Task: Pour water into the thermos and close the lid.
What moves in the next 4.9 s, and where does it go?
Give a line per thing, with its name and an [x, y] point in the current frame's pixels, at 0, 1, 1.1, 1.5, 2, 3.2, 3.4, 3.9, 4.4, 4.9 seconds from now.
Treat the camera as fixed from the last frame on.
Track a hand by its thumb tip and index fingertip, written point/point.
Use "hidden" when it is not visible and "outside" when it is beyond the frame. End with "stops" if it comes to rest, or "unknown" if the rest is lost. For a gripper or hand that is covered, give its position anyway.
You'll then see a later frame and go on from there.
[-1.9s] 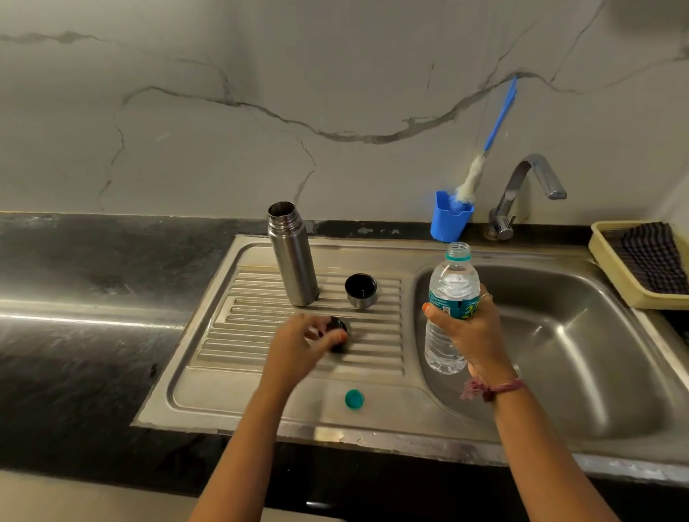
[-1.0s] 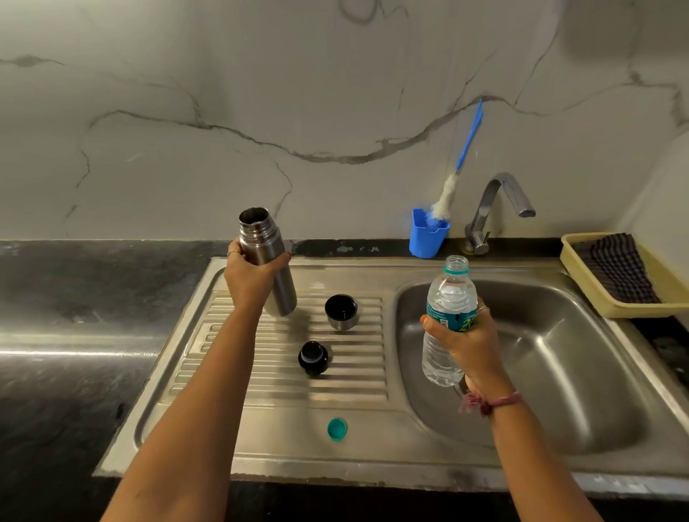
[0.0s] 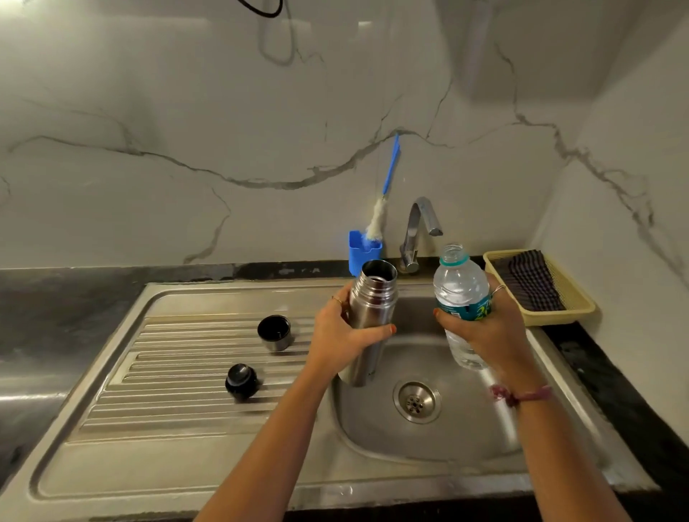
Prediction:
stainless steel thermos: [369, 321] [390, 341] [391, 341] [390, 342] [385, 344] [384, 348] [383, 350] stops
clear plastic water bottle with teal label: [465, 307] [494, 290] [495, 288] [500, 283] stops
left hand: [391, 332]/[368, 289] [414, 350]/[387, 299] [415, 350]/[387, 299] [414, 350]/[386, 298] [409, 355]/[381, 302] [407, 360]/[380, 308] [405, 361]/[379, 311] [406, 363]/[381, 313] [407, 364]/[382, 313] [407, 368]/[382, 316]
right hand: [436, 318]/[455, 279] [463, 317]/[470, 259] [465, 316]/[473, 257] [471, 310]/[477, 252] [473, 311]/[477, 253] [474, 309]/[477, 252] stops

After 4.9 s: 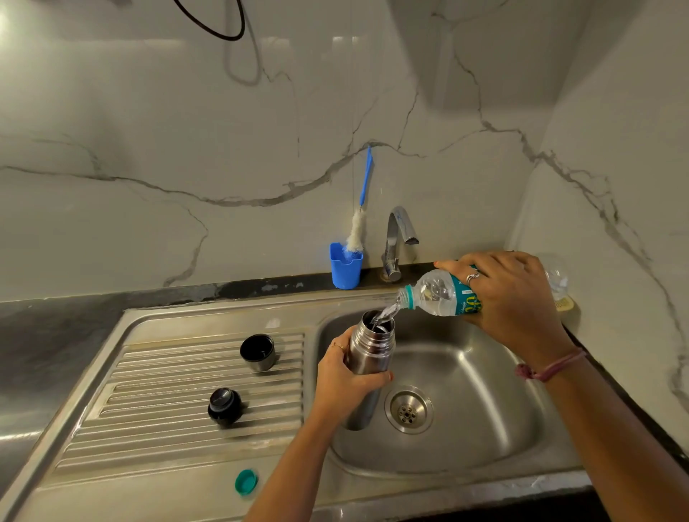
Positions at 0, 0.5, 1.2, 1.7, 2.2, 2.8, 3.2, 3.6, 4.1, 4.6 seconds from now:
clear plastic water bottle with teal label: [479, 290] [476, 288] [475, 286] [476, 281] [477, 274] [477, 267] [475, 258] [472, 249] [468, 242] [455, 242]
right hand: [457, 316]/[449, 260] [453, 314]/[445, 260] [451, 311]/[440, 261] [453, 305]/[442, 257] [459, 297]/[442, 252] [458, 289]/[440, 246] [457, 283]/[431, 243] [457, 267]/[428, 243] [453, 262]/[420, 240] [444, 266]/[408, 243]

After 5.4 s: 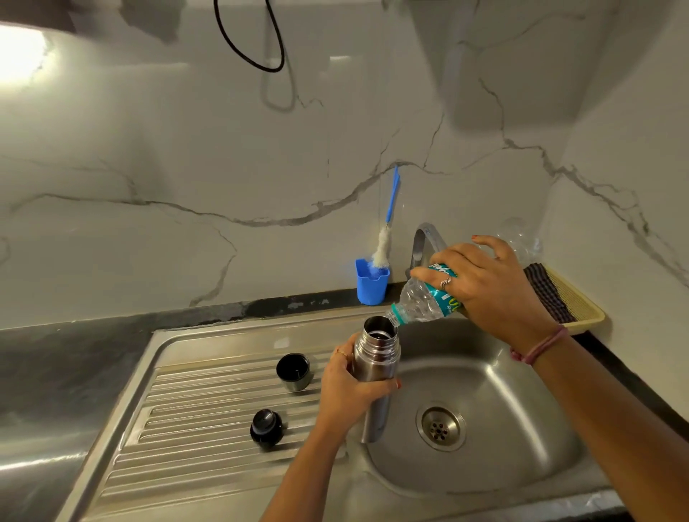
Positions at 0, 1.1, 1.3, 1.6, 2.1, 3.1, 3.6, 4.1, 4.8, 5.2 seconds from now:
stainless steel thermos: [376, 377] [218, 334] [199, 342] [196, 356] [203, 367] stops
clear plastic water bottle with teal label: [463, 282] [352, 325] [349, 337] [349, 351] [356, 361] [351, 368] [357, 379] [361, 401] [348, 406] [325, 413]
teal bottle cap: [296, 506] [296, 506] [296, 506] [296, 506] [296, 506] [296, 506] [296, 506] [296, 506] [289, 412] [286, 360]
left hand: [398, 389]/[370, 336] [238, 332]/[212, 296] [220, 339]/[193, 305] [215, 353]/[188, 320] [221, 365]/[196, 332] [217, 374]/[193, 341] [224, 400]/[174, 367] [301, 510]/[293, 473] [296, 425]/[288, 406] [284, 368]/[283, 349]
right hand: [455, 302]/[423, 266] [326, 340]/[350, 298] [325, 349]/[346, 312] [324, 362]/[347, 325] [333, 375]/[356, 335] [329, 379]/[352, 341] [334, 391]/[358, 351] [337, 411]/[362, 372] [323, 422]/[348, 377] [299, 431]/[317, 381]

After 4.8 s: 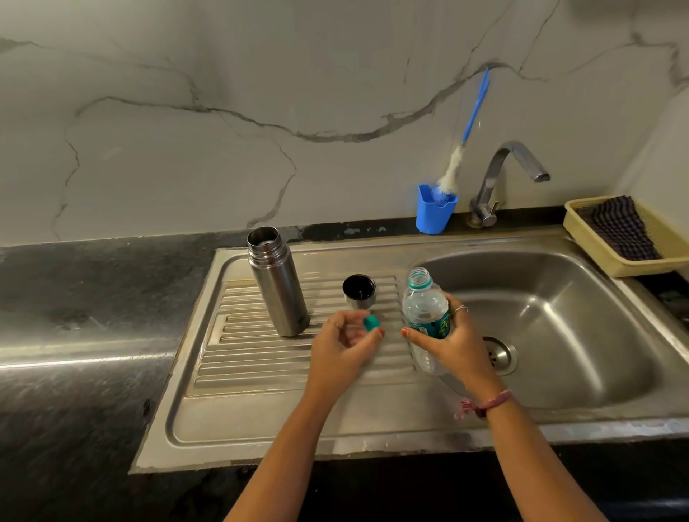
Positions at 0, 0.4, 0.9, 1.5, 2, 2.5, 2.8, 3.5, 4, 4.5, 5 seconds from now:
clear plastic water bottle with teal label: [428, 322] [411, 325] [412, 324] [421, 329] [438, 341] [439, 309] [434, 278] [375, 201] [359, 201] stops
teal bottle cap: [371, 323] [374, 272] [374, 275] [378, 272] [409, 274] [412, 251] [413, 220] [373, 156] [362, 165] [352, 162] [353, 164]
left hand: [379, 334]/[370, 317] [373, 279]/[371, 262] [387, 273]/[374, 266] [385, 272]/[387, 262] [400, 278]/[409, 264] [408, 255]/[405, 237] [380, 251]/[373, 231] [284, 297]/[247, 288] [310, 292]/[265, 282] [306, 300]/[273, 288] [307, 297]/[272, 285]
right hand: [404, 334]/[428, 295] [385, 339]/[401, 295] [384, 339]/[402, 296] [391, 338]/[402, 305] [418, 346]/[410, 323] [443, 339]/[439, 302] [434, 305]/[434, 276] [366, 221]/[379, 206] [351, 216]/[365, 203] [348, 213]/[363, 200] [352, 223]/[367, 202]

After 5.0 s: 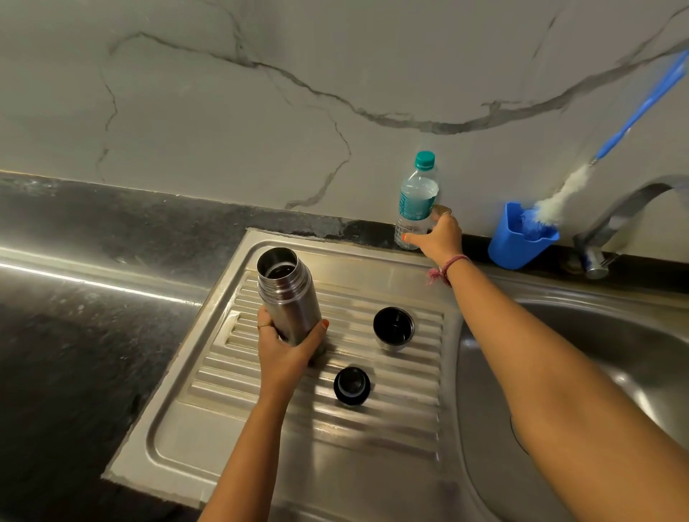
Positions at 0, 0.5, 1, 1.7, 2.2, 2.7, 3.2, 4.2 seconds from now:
stainless steel thermos: [292, 305] [293, 304] [293, 305] [300, 314] [413, 355] [540, 407] [568, 429] [571, 428]
black thermos stopper: [352, 385] [352, 385] [352, 385] [406, 397] [554, 407] outside outside outside
left hand: [326, 328]/[289, 304] [327, 327]/[287, 299] [324, 330]/[292, 305] [330, 343]/[299, 311] [443, 404]/[411, 356] [566, 470]/[541, 401] [593, 491]/[567, 413] [607, 486]/[574, 406]
right hand: [405, 235]/[431, 210] [403, 305]/[420, 276] [340, 421]/[364, 357] [395, 427]/[412, 385] [538, 435]/[567, 385] outside outside outside/[644, 376]

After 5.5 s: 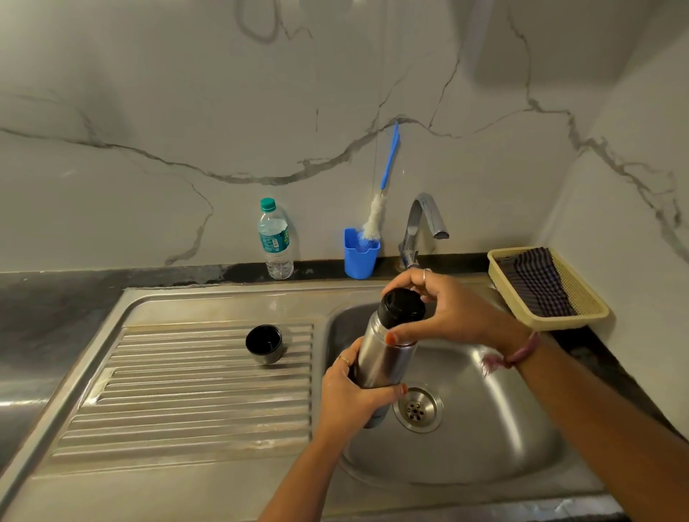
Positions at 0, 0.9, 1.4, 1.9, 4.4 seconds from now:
stainless steel thermos: [382, 364] [384, 367] [396, 381] [387, 360] [257, 390]
black thermos stopper: [402, 308] [405, 314] [418, 333] [413, 312] [274, 325]
left hand: [406, 392]/[380, 341] [410, 396]/[386, 346] [413, 414]/[396, 362] [415, 391]/[385, 344] [274, 420]/[259, 376]
right hand: [388, 338]/[382, 292] [394, 350]/[392, 297] [392, 357]/[371, 332] [376, 318]/[389, 301] unknown

